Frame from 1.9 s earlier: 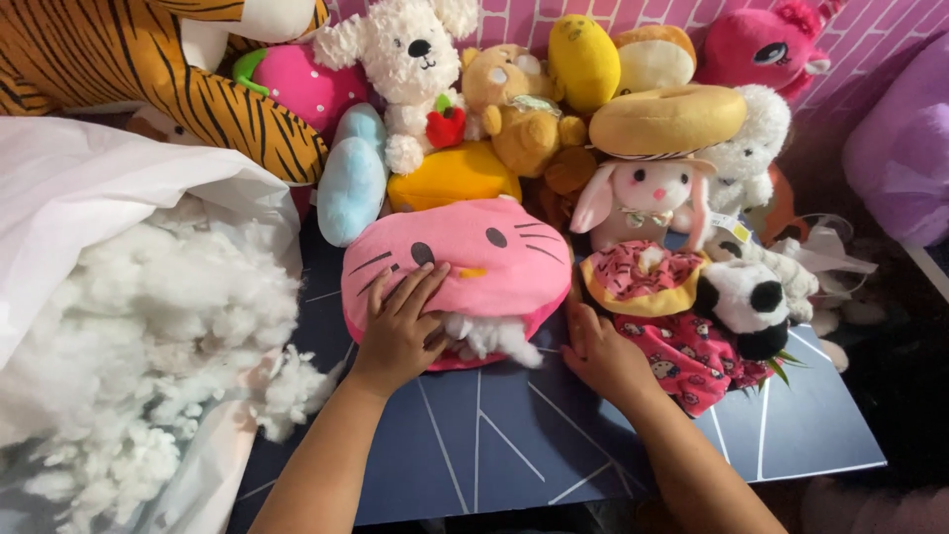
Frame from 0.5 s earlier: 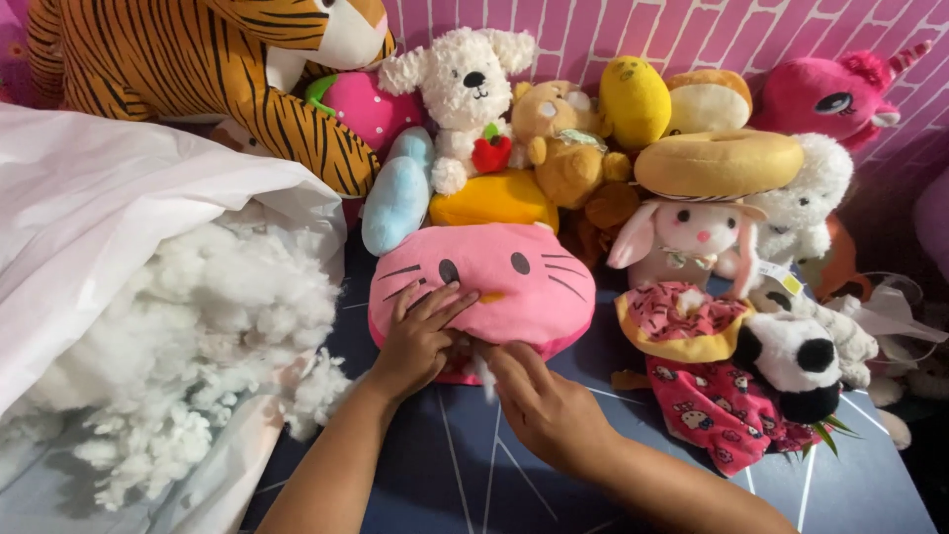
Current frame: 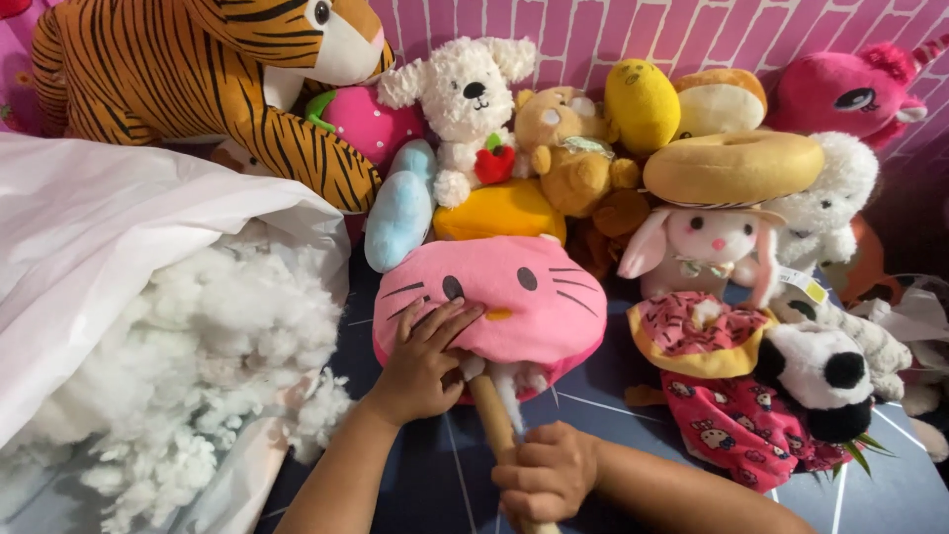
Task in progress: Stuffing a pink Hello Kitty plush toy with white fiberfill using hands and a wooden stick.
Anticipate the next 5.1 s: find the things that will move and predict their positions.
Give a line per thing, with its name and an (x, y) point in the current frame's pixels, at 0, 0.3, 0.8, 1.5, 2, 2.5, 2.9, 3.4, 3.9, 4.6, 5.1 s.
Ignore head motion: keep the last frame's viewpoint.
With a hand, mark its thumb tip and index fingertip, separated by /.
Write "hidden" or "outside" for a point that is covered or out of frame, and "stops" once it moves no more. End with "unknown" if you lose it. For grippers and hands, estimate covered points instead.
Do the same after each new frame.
wooden stick: (504, 442) (500, 382) (526, 449) (509, 438) (516, 445) (505, 414) (528, 455) (518, 427) (498, 421) (501, 418) (513, 379)
left hand: (466, 371)/(464, 367) (477, 367)/(471, 366) (467, 361)/(457, 368) (472, 362)/(461, 366) (468, 357)/(470, 360) (457, 359)/(458, 360) (466, 352)/(461, 358) (455, 360)/(456, 365) (460, 355)/(461, 361) stops
right hand: (501, 507)/(509, 497) (492, 388)/(487, 383) (505, 507)/(511, 492) (490, 460)/(487, 452) (520, 513)/(523, 503) (492, 421)/(490, 414) (516, 498)/(520, 476) (496, 433)/(500, 425) (485, 424)/(478, 420) (485, 419)/(479, 415) (506, 362)/(508, 369)

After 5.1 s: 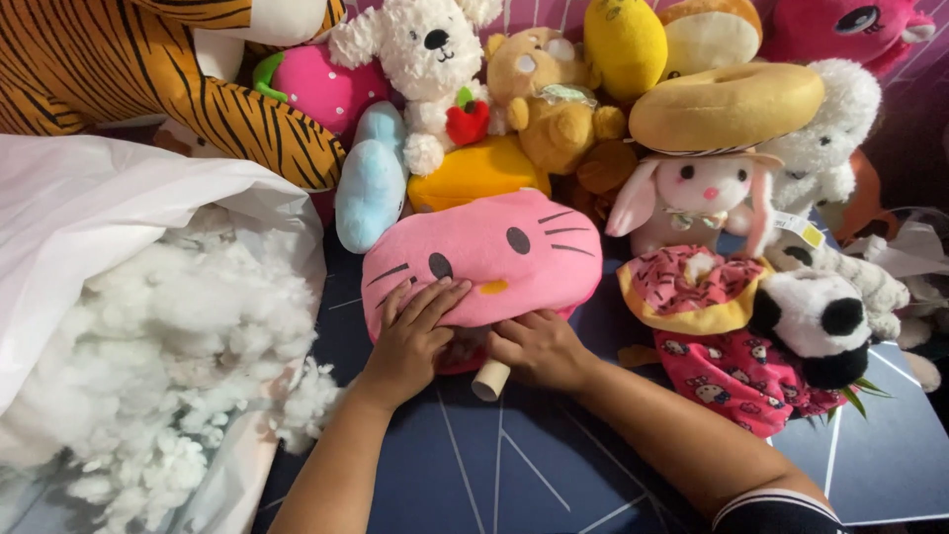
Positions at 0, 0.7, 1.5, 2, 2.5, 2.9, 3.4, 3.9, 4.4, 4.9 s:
wooden stick: (503, 353) (495, 402) (499, 376) (501, 380) (503, 383) (515, 429) (523, 426) (506, 409) (491, 414) (496, 370)
left hand: (449, 331)/(443, 350) (439, 335)/(443, 342) (443, 331)/(441, 347) (444, 332)/(452, 328) (433, 336)/(437, 341) (430, 331)/(442, 331) (436, 327)/(437, 338) (431, 333)/(435, 339) (433, 329)/(434, 349) (450, 330)/(459, 343)
right hand: (494, 336)/(497, 344) (481, 397)/(480, 393) (506, 371)/(502, 369) (487, 373)/(488, 371) (484, 374)/(471, 369) (503, 457)/(496, 438) (506, 448)/(501, 432) (481, 417)/(482, 407) (463, 430)/(457, 404) (484, 355)/(482, 350)

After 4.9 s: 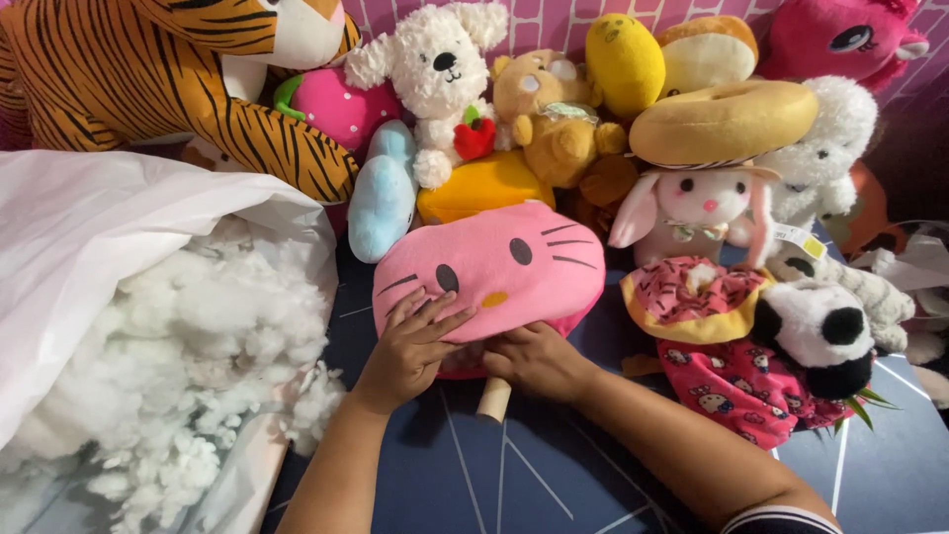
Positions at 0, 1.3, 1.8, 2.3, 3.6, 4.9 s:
wooden stick: (500, 378) (517, 382) (521, 406) (506, 402) (512, 446) (504, 437)
left hand: (454, 338)/(463, 351) (457, 340)/(461, 350) (446, 348)/(444, 355) (449, 333)/(443, 351) (456, 347)/(460, 312) (439, 357)/(474, 323)
right hand: (488, 364)/(486, 359) (533, 363)/(522, 358) (528, 401)/(520, 399) (489, 392)/(489, 387) (488, 470)/(493, 449) (479, 434)/(487, 431)

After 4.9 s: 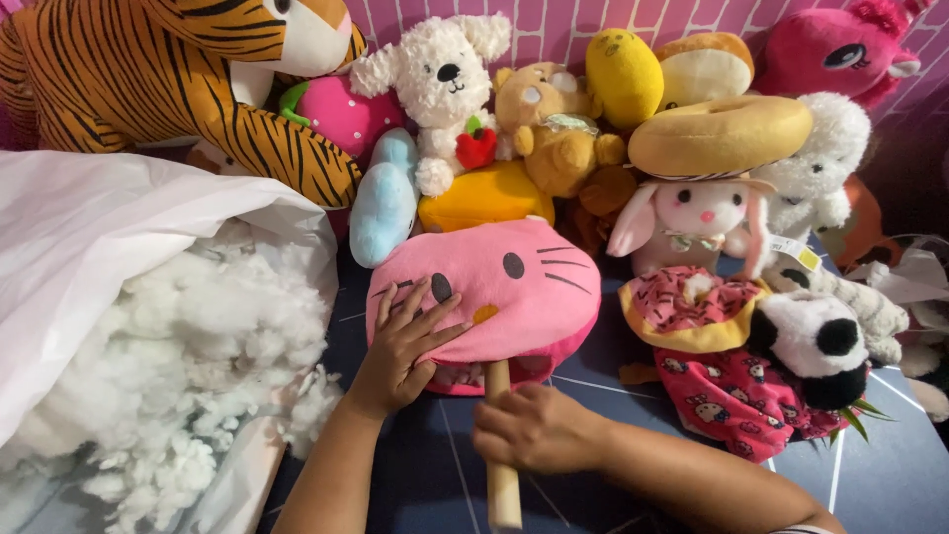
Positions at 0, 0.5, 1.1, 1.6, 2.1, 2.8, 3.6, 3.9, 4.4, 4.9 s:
pink Hello Kitty plush: (483, 304) (484, 303) (487, 303) (486, 303) (484, 303) (483, 310) (507, 351) (510, 355) stops
wooden stick: (501, 441) (513, 449) (509, 414) (500, 428) (502, 441) (676, 364) (565, 313) (598, 296) (545, 329) (594, 278)
left hand: (438, 359)/(473, 327) (437, 356)/(472, 329) (437, 358)/(473, 331) (435, 354)/(470, 334) (436, 354)/(471, 333) (444, 375)/(471, 338) (507, 406)/(525, 384) (516, 441)/(527, 390) (489, 398)/(516, 386) (517, 436)/(525, 389)
right hand: (476, 437)/(484, 434) (496, 447)/(509, 459) (504, 398)/(488, 378) (482, 426)/(474, 417) (469, 446)/(474, 434) (591, 349)/(587, 330) (523, 306)/(520, 272) (564, 280)/(560, 262) (509, 348)/(492, 295) (566, 272)/(560, 236)

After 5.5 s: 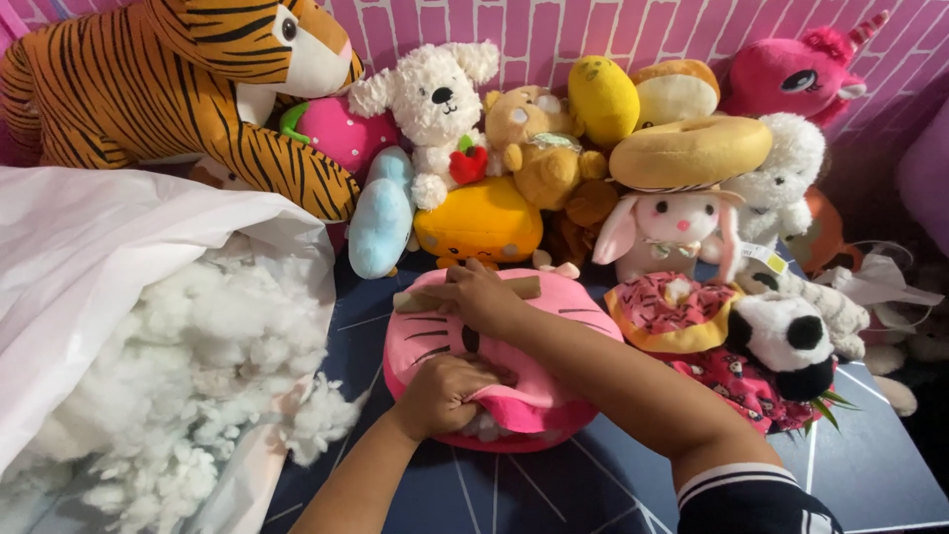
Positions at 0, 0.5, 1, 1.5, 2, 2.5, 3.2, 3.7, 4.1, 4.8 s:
wooden stick: (467, 294) (533, 270) (571, 301) (572, 338) (559, 325) (519, 288) (472, 279) (532, 343) (555, 297) (542, 350)
left hand: (483, 402)/(512, 386) (495, 383)/(504, 385) (498, 391)/(511, 380) (485, 396)/(515, 377) (488, 392)/(511, 375) (489, 395)/(504, 399) (480, 394)/(496, 398) (490, 403)/(494, 401) (481, 397)/(513, 375) (473, 401)/(500, 385)
right hand: (445, 298)/(420, 292) (497, 267)/(492, 238) (541, 302)/(536, 279) (541, 332)/(528, 304) (530, 321)/(522, 294) (484, 298)/(482, 265) (437, 286)/(436, 271) (501, 353)/(485, 331) (526, 292)/(518, 273) (481, 377)/(472, 315)

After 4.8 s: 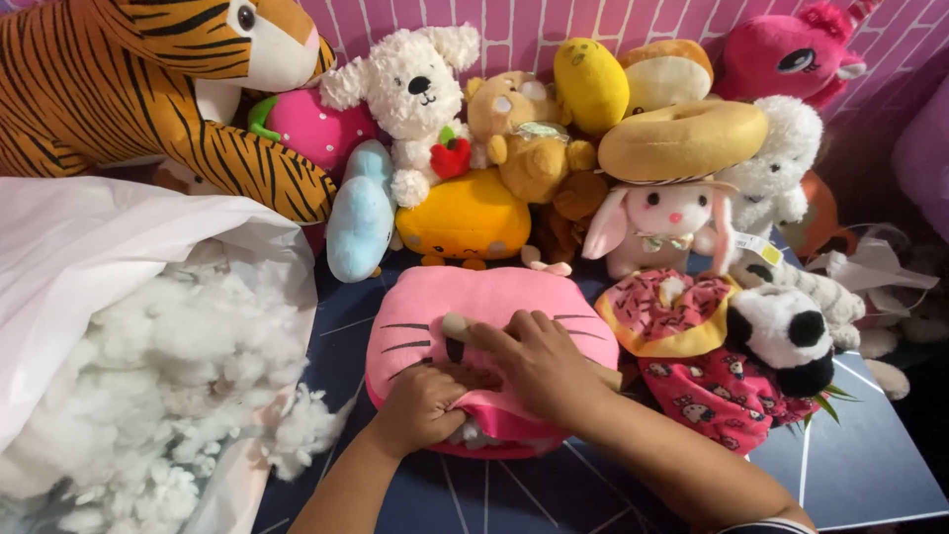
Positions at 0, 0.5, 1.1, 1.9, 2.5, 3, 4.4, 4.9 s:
pink Hello Kitty plush: (491, 357) (485, 359) (489, 359) (482, 361) (486, 355) (473, 331) (474, 324) (473, 321)
wooden stick: (531, 353) (550, 294) (458, 341) (557, 226) (575, 282) (569, 276) stops
small clump of white fiberfill: (305, 430) (305, 430) (305, 430) (305, 430) (305, 430) (305, 430) (315, 424) (486, 370)
left hand: (461, 409)/(489, 391) (466, 407)/(498, 381) (464, 408)/(445, 415) (451, 403)/(484, 380) (450, 377)/(452, 329) (447, 377)/(443, 326) (325, 445)/(329, 410) (487, 389)/(497, 361)
right hand: (468, 385)/(456, 321) (526, 290)/(515, 267) (426, 357)/(395, 342) (550, 235)/(558, 188) (542, 295)/(529, 259) (482, 352)/(471, 315) (499, 369)/(453, 335) (496, 350)/(462, 321)

